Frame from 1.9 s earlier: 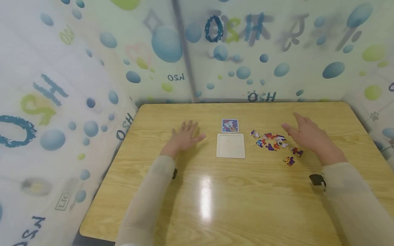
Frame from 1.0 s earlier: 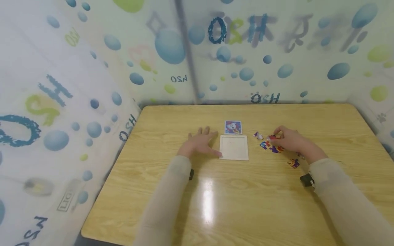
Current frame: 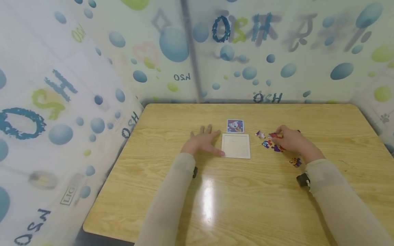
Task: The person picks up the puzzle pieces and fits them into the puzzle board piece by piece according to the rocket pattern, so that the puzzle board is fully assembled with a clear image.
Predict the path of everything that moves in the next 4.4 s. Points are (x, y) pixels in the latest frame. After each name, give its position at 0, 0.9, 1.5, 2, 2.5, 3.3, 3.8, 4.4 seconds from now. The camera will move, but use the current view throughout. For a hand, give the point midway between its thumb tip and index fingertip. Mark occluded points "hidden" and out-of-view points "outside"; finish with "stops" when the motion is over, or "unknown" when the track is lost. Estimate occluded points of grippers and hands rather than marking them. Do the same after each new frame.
red corner puzzle piece: (276, 135) (273, 134) (273, 134) (273, 133) (273, 132) (273, 132) (273, 129) (249, 127)
right hand: (272, 136) (271, 132) (278, 132) (272, 136) (272, 134) (271, 133) (270, 132) (248, 129)

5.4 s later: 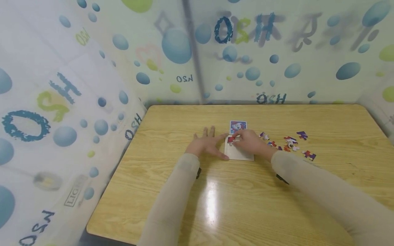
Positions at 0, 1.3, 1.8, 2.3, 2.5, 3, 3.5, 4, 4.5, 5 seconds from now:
red, white and purple puzzle piece: (291, 140) (291, 140) (291, 140) (291, 140) (291, 140) (290, 135) (290, 135) (291, 135) (291, 135) (288, 128)
right hand: (229, 141) (275, 114) (289, 120) (290, 135) (291, 138) (291, 135) (291, 137) (291, 137) (291, 137) (287, 129)

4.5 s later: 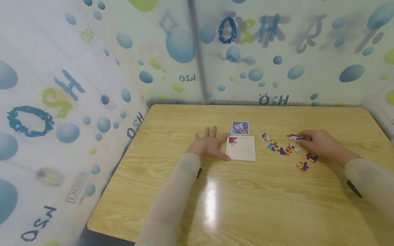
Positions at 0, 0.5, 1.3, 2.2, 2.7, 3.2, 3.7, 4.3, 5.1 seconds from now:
red, white and purple puzzle piece: (294, 137) (291, 129) (258, 131) (241, 139) stops
right hand: (293, 138) (290, 131) (258, 132) (241, 141) (239, 141) stops

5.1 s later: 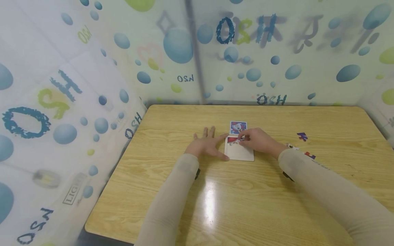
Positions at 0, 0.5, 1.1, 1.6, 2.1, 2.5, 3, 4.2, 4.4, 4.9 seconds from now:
right hand: (236, 142) (236, 142) (238, 141) (250, 135) (265, 131) (280, 127) (293, 128) (298, 137) stops

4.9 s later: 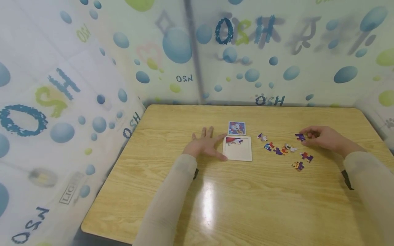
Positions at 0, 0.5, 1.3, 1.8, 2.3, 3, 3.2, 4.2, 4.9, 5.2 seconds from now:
purple corner puzzle piece: (300, 137) (301, 136) (301, 137) (300, 136) (299, 132) (267, 114) (258, 119) (244, 140) stops
right hand: (297, 138) (297, 138) (297, 138) (298, 137) (295, 133) (263, 115) (254, 121) (242, 141) stops

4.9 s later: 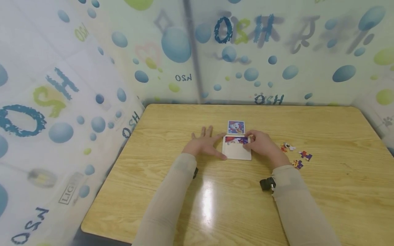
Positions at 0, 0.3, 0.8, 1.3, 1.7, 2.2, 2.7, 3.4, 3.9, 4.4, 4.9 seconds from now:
white and purple puzzle piece: (261, 136) (261, 136) (261, 136) (261, 136) (261, 136) (261, 136) (261, 136) (261, 136) (261, 136) (261, 129) (254, 128)
right hand: (241, 141) (241, 141) (241, 142) (241, 141) (247, 135) (271, 131) (266, 132) (261, 136) (260, 138) (260, 131) (253, 129)

